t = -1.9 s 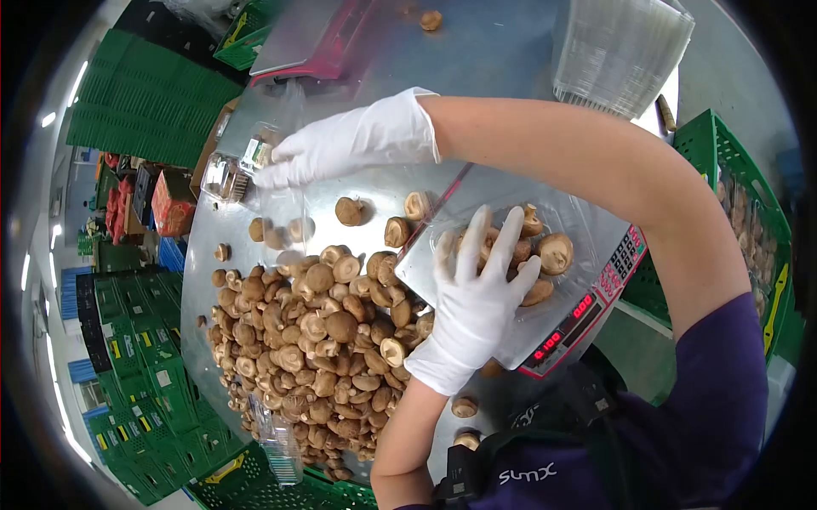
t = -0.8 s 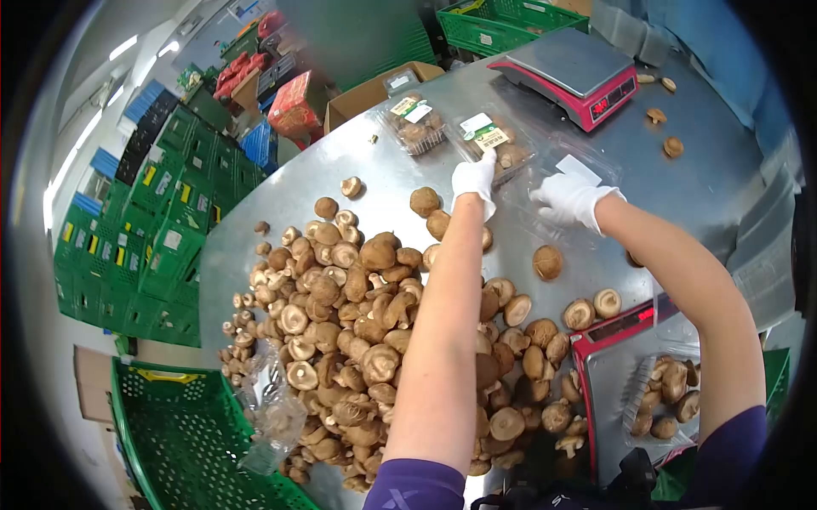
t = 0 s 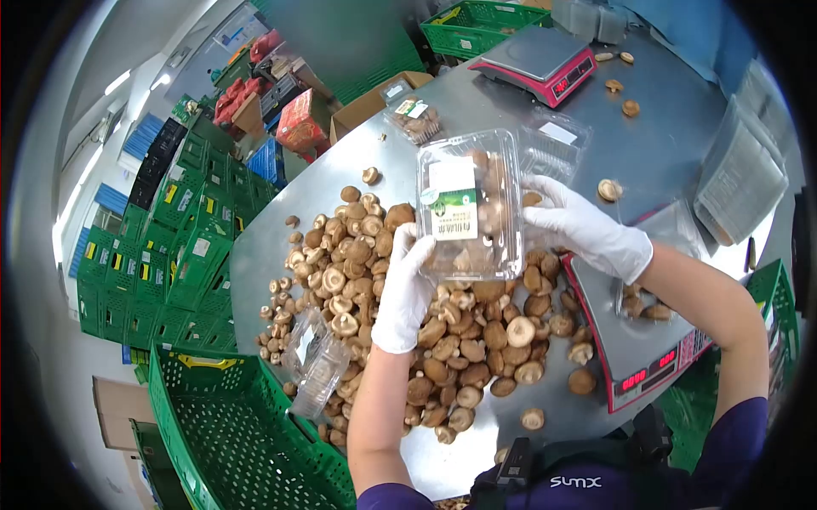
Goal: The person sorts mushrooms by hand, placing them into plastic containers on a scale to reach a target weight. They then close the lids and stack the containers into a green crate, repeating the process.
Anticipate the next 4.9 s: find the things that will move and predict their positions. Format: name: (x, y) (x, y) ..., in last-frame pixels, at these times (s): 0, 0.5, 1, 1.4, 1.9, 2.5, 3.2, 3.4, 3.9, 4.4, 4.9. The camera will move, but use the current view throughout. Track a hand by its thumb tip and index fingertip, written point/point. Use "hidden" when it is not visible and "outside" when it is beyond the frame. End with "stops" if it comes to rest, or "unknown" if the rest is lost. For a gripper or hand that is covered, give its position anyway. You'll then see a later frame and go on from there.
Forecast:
clear clamshell with green label and white sticker: (468, 207) (465, 369) (508, 417) (509, 422) (491, 425) (479, 409) (507, 409) (512, 406) (516, 382) (525, 370) (675, 290)
left hand: (432, 239)/(427, 226) (431, 394)/(420, 356) (478, 431)/(468, 397) (511, 459)/(508, 424) (411, 418)/(407, 400) (446, 443)/(449, 424) (447, 430)/(455, 401) (440, 437)/(453, 397) (418, 427)/(415, 402) (343, 404)/(311, 391) (497, 376)/(489, 348)
right hand: (522, 208)/(515, 186) (510, 395)/(524, 310) (522, 436)/(556, 374) (521, 443)/(553, 391) (524, 446)/(543, 395) (521, 457)/(546, 400) (561, 392)/(536, 383) (570, 390)/(542, 373) (574, 376)/(546, 360) (578, 370)/(551, 355) (720, 314)/(698, 289)

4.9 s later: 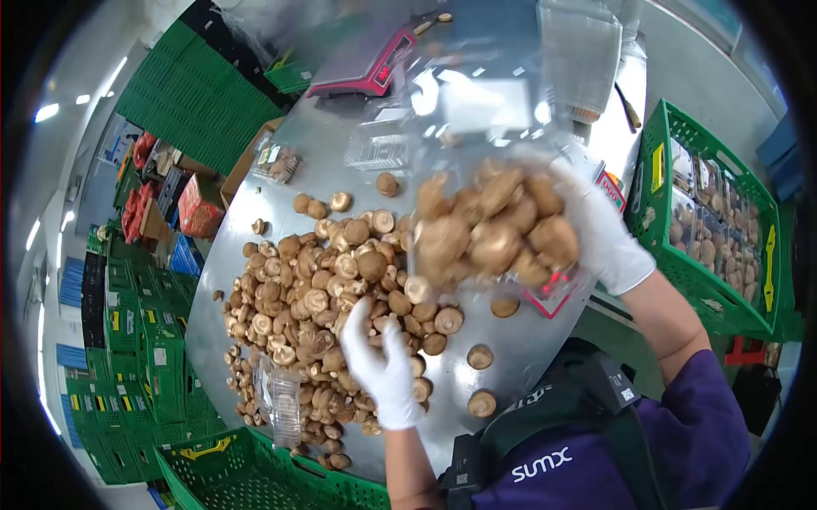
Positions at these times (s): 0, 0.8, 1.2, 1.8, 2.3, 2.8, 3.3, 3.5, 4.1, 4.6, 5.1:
clear clamshell with green label and white sticker: (488, 172) (504, 78) (458, 59) (459, 136) (458, 73) (459, 90) (472, 80) stops
plain clear clamshell container: (498, 194) (488, 208) (474, 172) (468, 183) (481, 201) (478, 199) (484, 197) (501, 213) stops
brown shiitake mushroom: hidden hidden hidden hidden (473, 92) (454, 85) (463, 79) stops
brown shiitake mushroom: hidden hidden hidden hidden (476, 156) (476, 156) (476, 156) (493, 165) (508, 156) (529, 122) (525, 165)
brown shiitake mushroom: hidden hidden hidden hidden (445, 139) (445, 139) (445, 139) (472, 148) (488, 166) (465, 166) (433, 184)
left hand: (384, 326)/(360, 304) (440, 196)/(437, 185) (426, 163)/(424, 161) (425, 173)/(427, 164) (445, 192)/(426, 173) (447, 193)/(411, 168) (486, 182)/(429, 142) (494, 189)/(467, 146) (494, 187)/(477, 155) (471, 171)/(445, 165) (428, 190)/(426, 182)
right hand: (554, 163)/(520, 159) (554, 70)/(533, 71) (497, 67)/(484, 56) (488, 118)/(471, 99) (489, 53)/(480, 62) (485, 67)/(475, 77) (479, 85)/(472, 73) (496, 153)/(474, 133) (511, 143)/(495, 127) (538, 83)/(508, 95) (528, 136)/(501, 143)

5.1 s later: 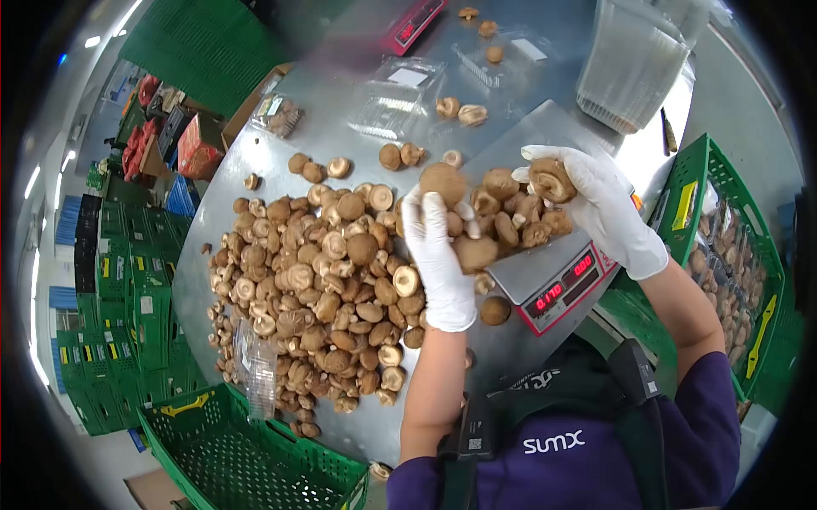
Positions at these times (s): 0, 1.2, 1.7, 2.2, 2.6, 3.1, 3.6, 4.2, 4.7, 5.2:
plain clear clamshell container: (511, 213) (511, 213) (511, 213) (511, 213) (511, 213) (511, 213) (512, 205) (526, 210) (528, 203) (528, 203)
brown shiitake mushroom: (551, 178) hidden hidden hidden hidden (536, 169) (549, 165) stops
brown shiitake mushroom: (442, 184) (501, 181) (501, 181) (501, 181) hidden hidden hidden hidden hidden hidden
brown shiitake mushroom: hidden hidden (517, 204) (521, 189) (512, 198) (511, 179) stops
brown shiitake mushroom: hidden hidden hidden (419, 215) (443, 215) (469, 209) (492, 204) stops
left hand: (433, 197)/(434, 182) (471, 338)/(462, 312) (514, 227)/(498, 185) (436, 210)/(417, 184) (458, 207)/(447, 188) (497, 222)/(483, 183) (442, 136)/(435, 124) (478, 236)/(478, 206) (474, 255)/(471, 244) (491, 297)/(490, 268)
right hand: (568, 160)/(532, 157) (527, 356)/(516, 346) (585, 210)/(577, 186) (547, 202)/(543, 164) (508, 218)/(503, 166) (542, 176)/(533, 139) (546, 178)/(540, 142) (602, 208)/(594, 193) (611, 206)/(597, 203) (598, 188)/(593, 173)

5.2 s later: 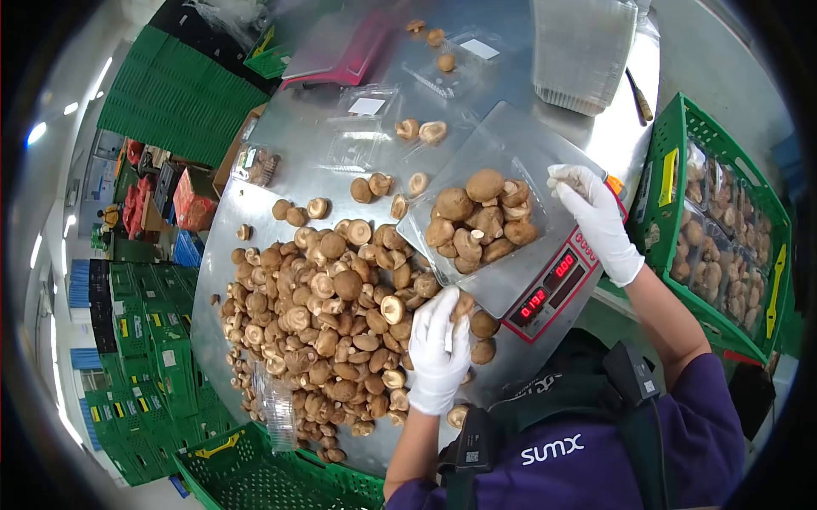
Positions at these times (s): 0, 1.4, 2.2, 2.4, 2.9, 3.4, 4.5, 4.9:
plain clear clamshell container: (481, 219) (489, 214) (738, 217) (705, 173) hidden hidden hidden hidden
brown shiitake mushroom: (485, 185) (504, 183) hidden hidden hidden hidden hidden hidden
left hand: (462, 319)/(454, 293) (449, 275)/(439, 266) (603, 296)/(608, 271) (603, 289)/(607, 266) (442, 218)/(441, 203) (347, 174)/(347, 167) (452, 68)/(451, 60) (445, 67)/(442, 62)
right hand: (559, 187)/(552, 172) (559, 233)/(553, 213) (758, 210)/(745, 207) (724, 159)/(726, 154) outside (475, 51)/(481, 55) outside outside

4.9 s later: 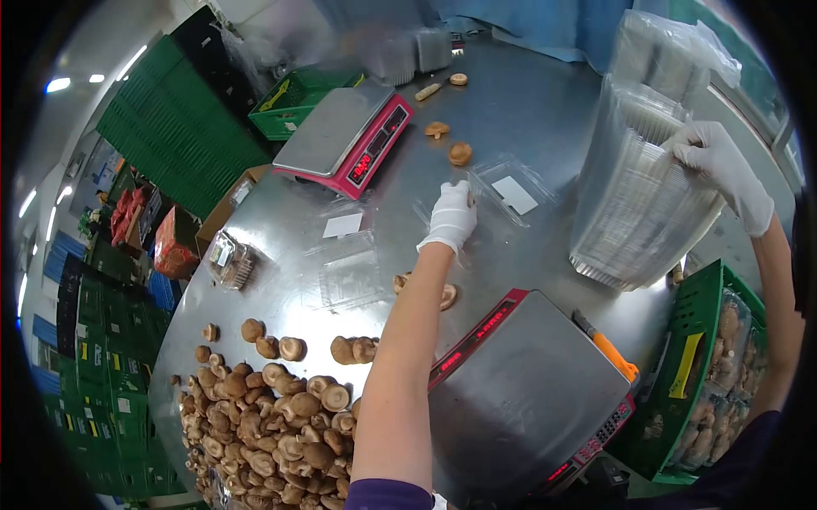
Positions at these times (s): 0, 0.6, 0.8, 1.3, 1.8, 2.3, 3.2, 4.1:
clear clamshell with green label: (231, 260) (231, 260) (231, 260) (231, 260) (231, 260) (231, 260) (234, 258) (259, 465)
plain clear clamshell container: hidden hidden hidden (530, 367) (512, 417) (522, 426) (526, 411) (526, 411)
brown shiitake mushroom: (468, 200) (342, 312) (308, 355) (315, 424) (330, 501) (470, 484) (522, 436) (540, 430)
shiitake mushroom with pale underside: (364, 349) (364, 349) (364, 349) (364, 349) (321, 458) (381, 463) (489, 456) (489, 456)
left hand: (468, 206)/(465, 197) (347, 271)/(352, 278) (311, 323)/(313, 325) (347, 367)/(334, 330) (291, 486)/(312, 439) outside/(457, 488) (225, 275)/(228, 286) (213, 477)/(224, 454)
right hand: (674, 147)/(679, 165) (675, 144)/(667, 145) (684, 122)/(670, 120) (553, 471)/(546, 469) (530, 502)/(507, 496) outside (474, 477)/(480, 437) outside/(332, 476)

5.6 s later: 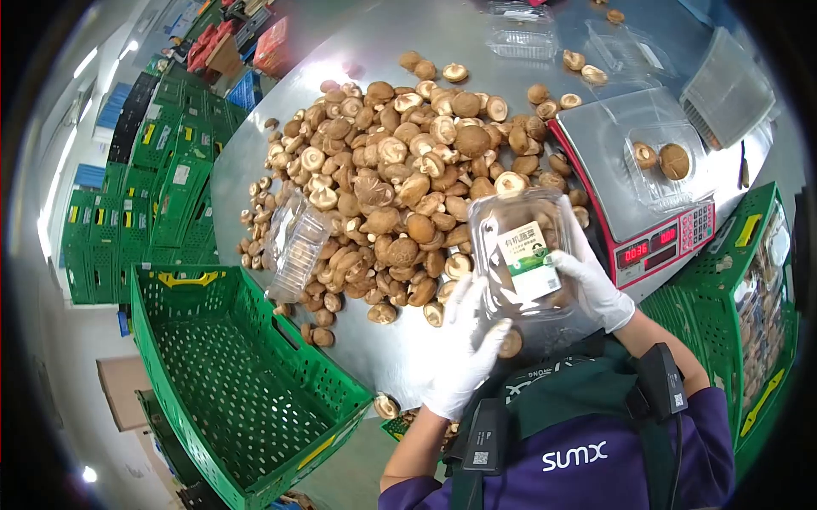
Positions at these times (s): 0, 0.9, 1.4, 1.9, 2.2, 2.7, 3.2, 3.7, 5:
clear clamshell with green label: (527, 255) (500, 282) (521, 276) (499, 255) (498, 250) (491, 255) (484, 261) (529, 267) (700, 38)
left hand: (511, 329)/(484, 281) (504, 330)/(490, 288) (512, 318)/(515, 282) (416, 249)/(397, 228) (483, 289)/(465, 260) (434, 295)/(438, 264) (465, 329)/(449, 314) (501, 346)/(453, 292) (682, 159)/(643, 59)
right hand: (549, 258)/(557, 204) (522, 322)/(548, 234) (545, 286)/(561, 241) (554, 295)/(562, 247) (553, 296)/(560, 249) (555, 302)/(556, 248) (541, 261)/(540, 236) (556, 224)/(544, 217) (721, 65)/(703, 55)

